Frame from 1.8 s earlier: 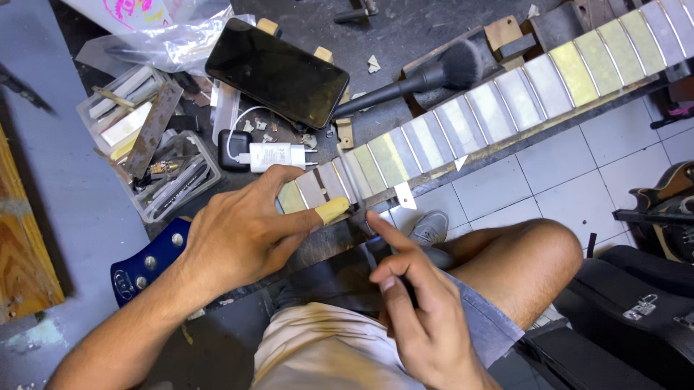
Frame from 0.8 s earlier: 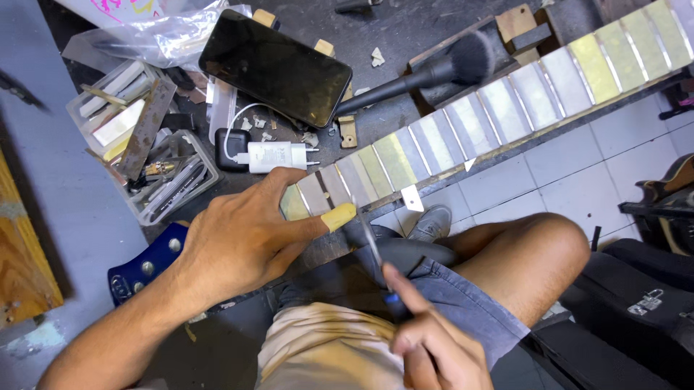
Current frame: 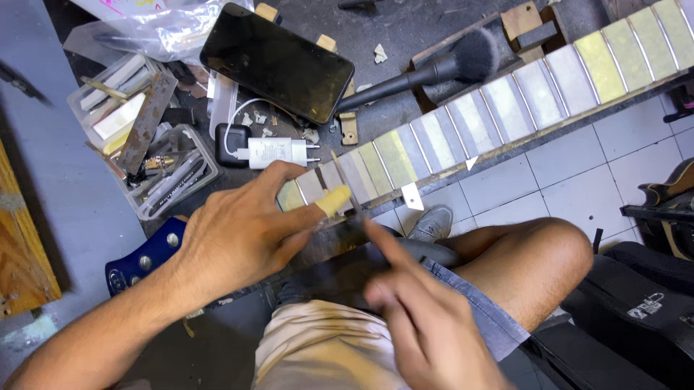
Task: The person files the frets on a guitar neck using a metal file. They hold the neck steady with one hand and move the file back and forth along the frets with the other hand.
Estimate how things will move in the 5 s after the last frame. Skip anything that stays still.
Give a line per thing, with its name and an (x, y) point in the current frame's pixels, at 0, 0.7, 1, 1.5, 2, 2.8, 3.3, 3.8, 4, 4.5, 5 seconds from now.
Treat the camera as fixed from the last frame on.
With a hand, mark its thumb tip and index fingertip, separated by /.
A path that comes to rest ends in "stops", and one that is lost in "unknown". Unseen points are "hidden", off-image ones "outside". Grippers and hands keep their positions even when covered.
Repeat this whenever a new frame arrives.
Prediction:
metal file with black and blue handle: (359, 217) (373, 243) (346, 179) (358, 202) (372, 236) (352, 198) (360, 216) (374, 243) (357, 200) (347, 177) (360, 204)
left hand: (306, 232)/(319, 216) (312, 228)/(319, 202) (308, 231)/(316, 208) (313, 231)/(316, 209) (320, 223)/(324, 192) (314, 231)/(332, 198) (316, 227)/(302, 183) (311, 234)/(321, 217) (317, 229)/(322, 214) (318, 225)/(320, 212) (310, 232)/(333, 212)
right hand: (390, 288)/(378, 314) (431, 288)/(403, 323) (384, 264)/(377, 283) (381, 272)/(381, 303) (411, 305)/(384, 321) (378, 280)/(372, 304) (381, 290)/(378, 318) (389, 306)/(382, 336) (390, 282)/(376, 301) (379, 262)/(363, 271) (386, 286)/(374, 300)

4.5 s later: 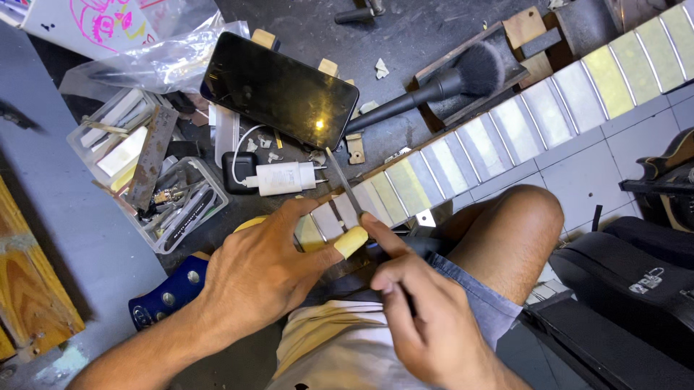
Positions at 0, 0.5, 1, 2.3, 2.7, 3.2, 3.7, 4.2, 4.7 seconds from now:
metal file with black and blue handle: (359, 213) (373, 237) (386, 256) (376, 244) (368, 231) (392, 284) (390, 287) (391, 291) (394, 282)
left hand: (333, 260)/(334, 249) (325, 263)/(346, 245) (328, 260)/(328, 254) (310, 262)/(351, 230) (314, 259)/(345, 239) (325, 255)/(342, 246) (326, 261)/(341, 254) (329, 263)/(342, 253) (316, 263)/(334, 244)
right hand: (397, 297)/(383, 309) (406, 318)/(395, 333) (426, 318)/(397, 333) (391, 331)/(386, 277) (389, 316)/(379, 265) (407, 350)/(399, 311) (407, 358)/(399, 321) (401, 354)/(400, 317) (412, 335)/(394, 306)

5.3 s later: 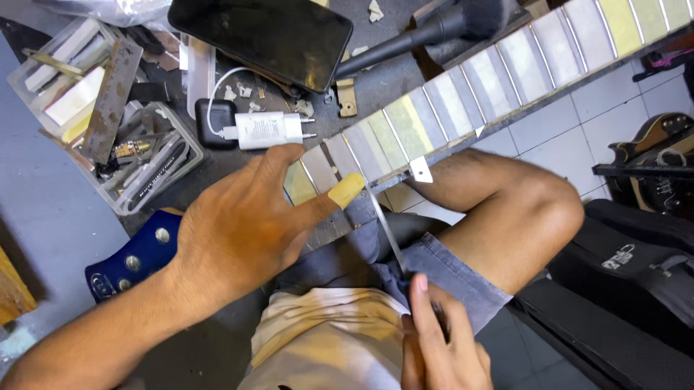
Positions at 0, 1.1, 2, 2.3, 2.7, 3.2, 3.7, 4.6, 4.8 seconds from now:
metal file with black and blue handle: (398, 258) (394, 246) (391, 242) (398, 250) (402, 251) (374, 201) (369, 198) (358, 175) (394, 248)
left hand: (298, 218)/(343, 181) (308, 216)/(332, 192) (333, 210)/(316, 153) (314, 218)/(324, 171) (322, 219)/(321, 177) (332, 205)/(295, 157) (311, 217)/(335, 179) (314, 209)/(344, 174) (300, 207)/(347, 176)
right hand: (411, 311)/(411, 268) (424, 300)/(419, 258) (411, 297)/(406, 263) (416, 302)/(410, 271) (427, 295)/(416, 262) (400, 278)/(398, 227) (387, 274)/(387, 215) (381, 277)/(370, 211) (422, 305)/(405, 256)

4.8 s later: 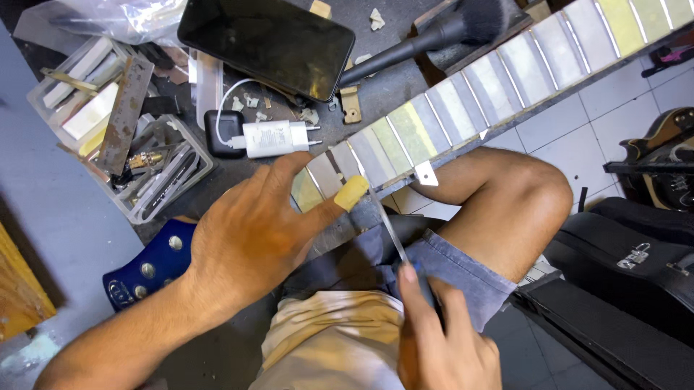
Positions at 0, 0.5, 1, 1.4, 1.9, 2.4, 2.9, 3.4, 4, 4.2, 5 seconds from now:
metal file with black and blue handle: (400, 251) (385, 236) (370, 193) (373, 202) (404, 263) (406, 262) (401, 256) (400, 254) (361, 181) (385, 195) (399, 255)
left hand: (306, 214)/(350, 183) (316, 215)/(338, 190) (310, 226)/(338, 186) (333, 219)/(305, 162) (307, 216)/(346, 187) (314, 211)/(352, 178) (326, 204)/(333, 192) (329, 210)/(338, 185) (320, 213)/(332, 188) (317, 207)/(328, 200) (327, 222)/(340, 180)
right hand: (431, 307)/(412, 259) (406, 291)/(397, 253) (391, 272)/(392, 224) (394, 272)/(392, 230) (425, 311)/(404, 282) (431, 312)/(412, 272) (416, 319)/(403, 278) (432, 321)/(403, 264) (393, 275)/(380, 204) (403, 276)/(402, 209) (421, 300)/(416, 266)

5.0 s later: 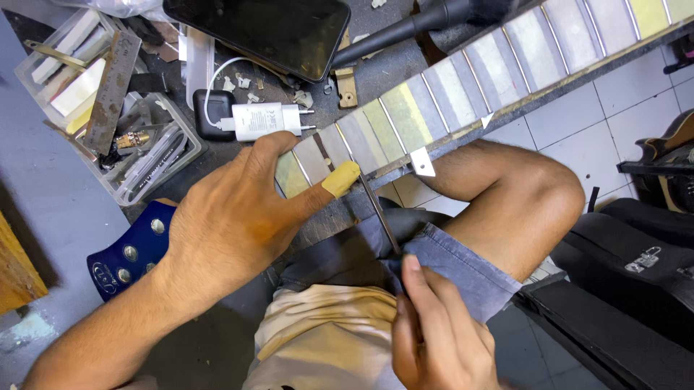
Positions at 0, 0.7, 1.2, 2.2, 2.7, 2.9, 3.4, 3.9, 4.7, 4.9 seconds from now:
metal file with black and blue handle: (394, 244) (361, 198) (397, 242) (367, 178) (441, 211) (409, 222) (377, 196) (368, 174) (404, 228) (397, 231)
left hand: (320, 206)/(336, 162) (314, 194)/(306, 149) (314, 201)/(307, 147) (334, 200)/(325, 146) (323, 202)/(309, 134) (323, 196)/(302, 179) (314, 206)/(323, 179) (309, 214)/(315, 192) (307, 208)/(321, 183) (290, 198)/(333, 177)
right hand: (414, 292)/(410, 256) (377, 259)/(381, 209) (409, 296)/(405, 260) (385, 256)/(392, 201) (462, 280)/(477, 230) (442, 288)/(444, 237) (404, 257)/(396, 220) (385, 257)/(383, 202) (436, 287)/(425, 242) (424, 284)/(410, 240)

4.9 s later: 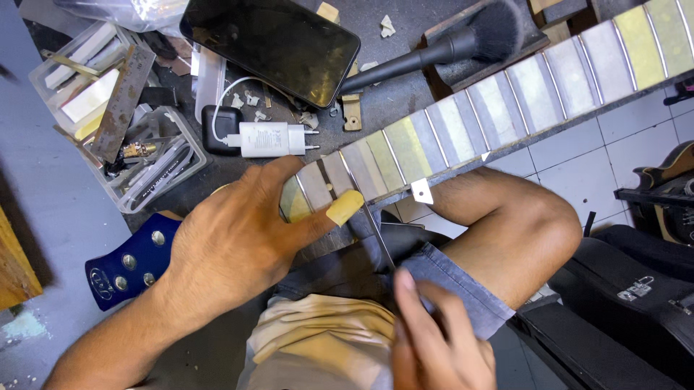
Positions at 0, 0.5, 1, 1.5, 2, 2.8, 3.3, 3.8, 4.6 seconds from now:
metal file with black and blue handle: (390, 262) (384, 248) (388, 257) (371, 222) (372, 225) (388, 259) (391, 265) (375, 232) (388, 259)
left hand: (288, 223)/(331, 205) (301, 223)/(328, 202) (292, 221)/(325, 213) (305, 238)/(314, 205) (300, 227)/(328, 206) (291, 224)/(331, 204) (299, 223)/(332, 211) (299, 229)/(332, 212) (293, 220)/(325, 205)
right hand: (413, 316)/(402, 272) (412, 305)/(406, 262) (432, 313)/(413, 265) (398, 294)/(394, 249) (408, 289)/(391, 247) (412, 315)/(400, 274) (429, 320)/(414, 274) (414, 291)/(393, 259) (414, 316)/(401, 273)

